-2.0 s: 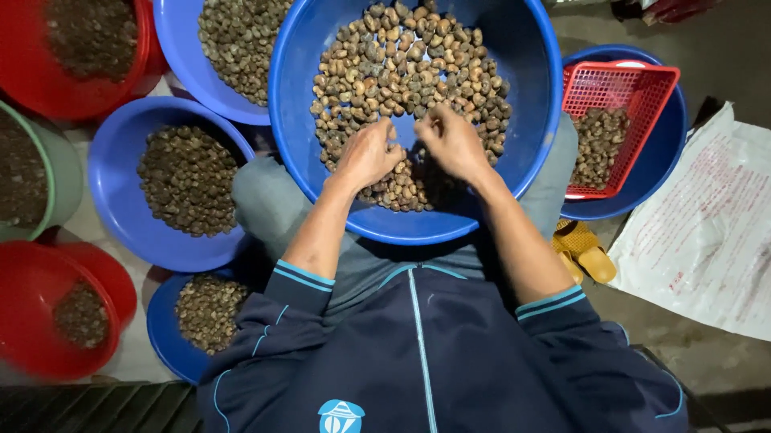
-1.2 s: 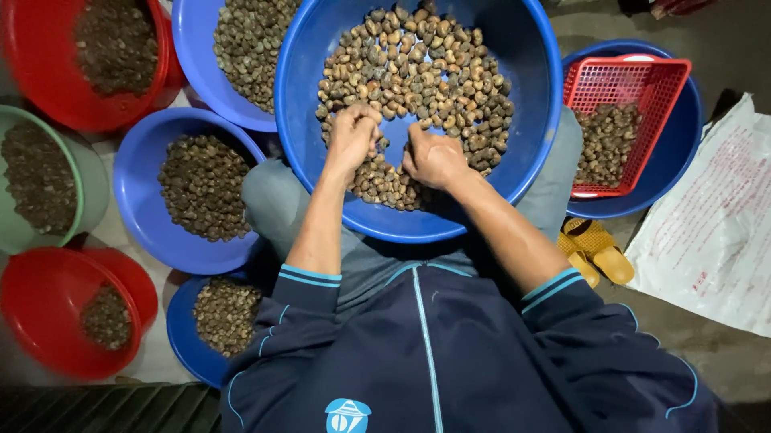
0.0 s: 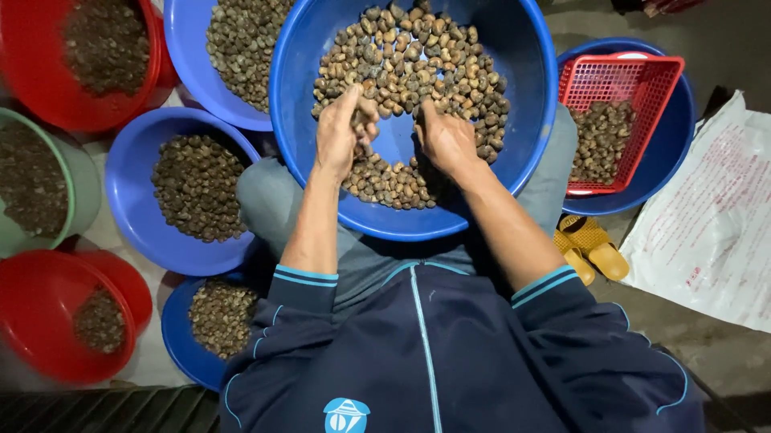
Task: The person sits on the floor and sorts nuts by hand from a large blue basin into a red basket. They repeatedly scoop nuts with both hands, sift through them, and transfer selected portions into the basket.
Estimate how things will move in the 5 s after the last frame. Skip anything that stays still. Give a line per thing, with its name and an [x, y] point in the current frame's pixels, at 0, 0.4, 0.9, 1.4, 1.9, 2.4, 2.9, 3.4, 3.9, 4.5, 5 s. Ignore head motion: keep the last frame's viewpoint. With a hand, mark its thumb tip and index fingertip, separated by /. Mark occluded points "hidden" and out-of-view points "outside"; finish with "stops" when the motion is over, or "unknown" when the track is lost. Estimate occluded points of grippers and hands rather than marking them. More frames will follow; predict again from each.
handful of brown nuts: hidden hidden [445, 115] [432, 122] [421, 128] [411, 133] [424, 123] hidden hidden hidden [421, 124]
handful of brown nuts: [360, 123] [360, 123] [360, 124] [361, 125] hidden hidden hidden [344, 123] hidden hidden hidden
left hand: [353, 92]/[373, 111] [375, 131]/[374, 129] [383, 143]/[374, 125] [364, 96]/[373, 112] [371, 120]/[366, 122] [374, 153]/[367, 150] [380, 146]/[372, 144] [338, 92]/[354, 104] [354, 117]/[346, 116] [367, 129]/[363, 122] [376, 139]/[370, 136]
right hand: [419, 131]/[427, 119] [422, 136]/[430, 132] [448, 80]/[433, 91] [397, 147]/[392, 140] [384, 169]/[390, 158] [402, 112]/[395, 118] [422, 87]/[413, 113] [392, 164]/[380, 155] [396, 166]/[389, 154] [397, 163]/[398, 155] [417, 96]/[401, 99]

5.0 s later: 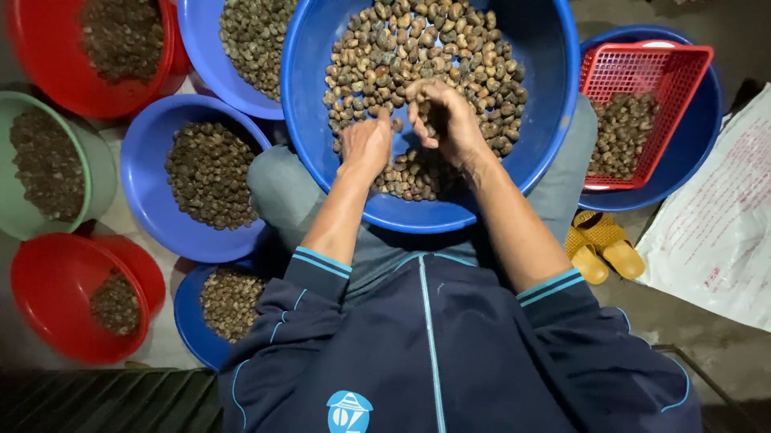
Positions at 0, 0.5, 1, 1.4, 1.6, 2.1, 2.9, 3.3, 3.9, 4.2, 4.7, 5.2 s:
handful of brown nuts: [431, 117] [428, 120] [424, 123] [421, 125] [439, 113] [443, 118] [402, 133] [400, 136] [450, 117] [644, 121] [620, 162] hidden
left hand: [385, 130]/[379, 127] [368, 89]/[373, 90] [365, 91]/[374, 87] [364, 89]/[362, 93] [375, 115]/[370, 110] [379, 121]/[374, 116] [415, 122]/[416, 113] [368, 110]/[370, 101] [380, 113]/[384, 106] [391, 130]/[391, 119] [386, 138]/[388, 131] [385, 188]/[376, 167]
right hand: [428, 87]/[411, 90] [404, 104]/[408, 101] [409, 126]/[412, 125] [407, 94]/[406, 109] [435, 81]/[424, 93] [449, 77]/[432, 93] [411, 86]/[389, 108] [396, 96]/[384, 116] [462, 71]/[437, 94] [689, 85]/[652, 95] [675, 154]/[641, 147] [674, 111]/[670, 102]

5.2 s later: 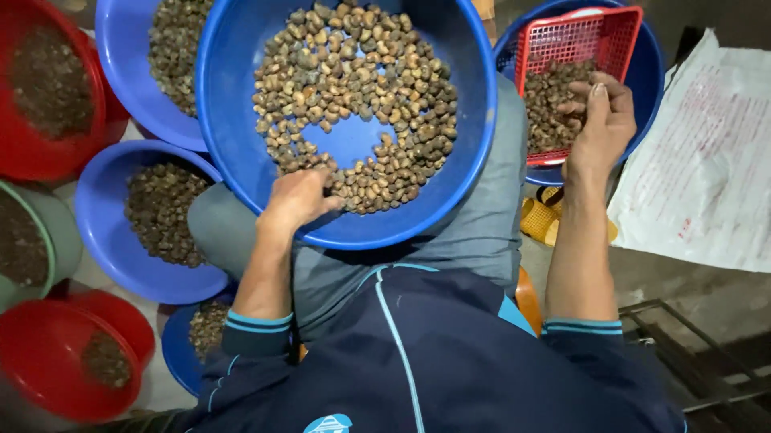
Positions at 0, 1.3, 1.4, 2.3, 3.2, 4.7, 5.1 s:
left hand: [339, 203]/[328, 182] [335, 176]/[341, 161] [333, 174]/[342, 161] [326, 163]/[329, 156] [330, 143]/[334, 138] [345, 159]/[348, 152] [351, 166]/[351, 155]
right hand: [602, 87]/[598, 78] [357, 161]/[361, 148] [354, 150]/[360, 133] [380, 160]/[389, 171] [355, 105]/[365, 129] [364, 94]/[349, 99] [362, 91]/[363, 122]

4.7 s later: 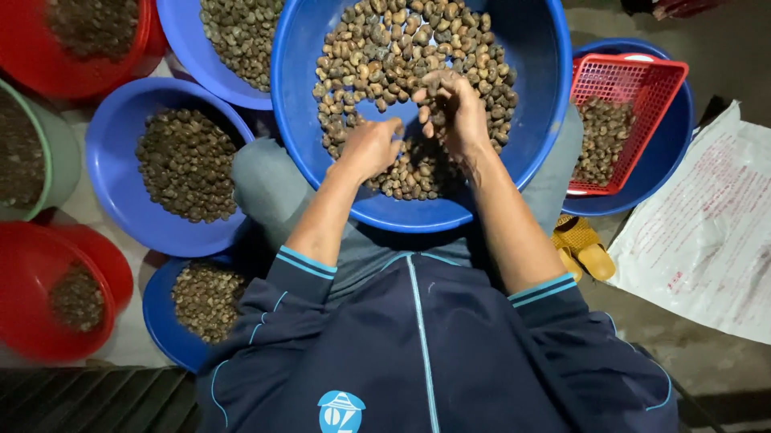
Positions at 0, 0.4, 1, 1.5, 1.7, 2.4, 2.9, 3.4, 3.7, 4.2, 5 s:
handful of brown nuts: [440, 112] [439, 119] [433, 123] [428, 125] [447, 116] hidden hidden [435, 128] [458, 115] [449, 124] [436, 137]
left hand: [395, 142]/[398, 136] [396, 151]/[398, 140] [375, 91]/[386, 99] [366, 112]/[363, 104] [370, 124]/[366, 113] [386, 116]/[383, 123] [391, 103]/[392, 116] [377, 141]/[379, 136] [377, 144]/[375, 140] [397, 137]/[397, 146] [380, 83]/[395, 100]
right hand: [446, 77]/[426, 80] [441, 76]/[432, 106] [408, 140]/[423, 130] [413, 103]/[421, 108] [441, 81]/[439, 89] [422, 144]/[427, 133] [422, 143]/[418, 136] [421, 102]/[422, 109] [459, 80]/[443, 89] [441, 100]/[443, 112] [419, 120]/[421, 127]

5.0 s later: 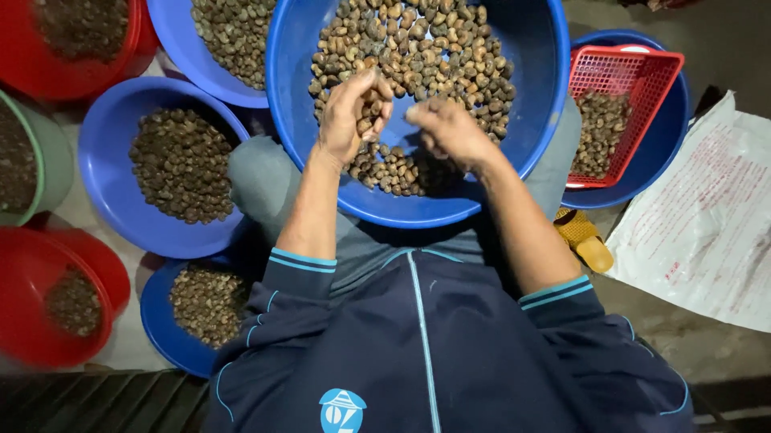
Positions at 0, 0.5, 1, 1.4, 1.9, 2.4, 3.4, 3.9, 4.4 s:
handful of brown nuts: [431, 132] [466, 101] [447, 112] [433, 120] [418, 129] [388, 130] [468, 106] [590, 170] hidden
left hand: [372, 78]/[387, 95] [381, 133]/[377, 128] [377, 140]/[366, 125] [373, 139]/[367, 123] [383, 96]/[378, 100] [394, 105]/[398, 107] [396, 109]/[394, 98] [403, 147]/[405, 142] [423, 184]/[420, 181]
right hand: [414, 115]/[416, 122] [476, 58]/[457, 79] [433, 115]/[444, 114] [425, 133]/[439, 117] [410, 103]/[409, 115] [381, 89]/[382, 108] [484, 74]/[457, 83] [613, 161]/[598, 152] [607, 135]/[605, 125]

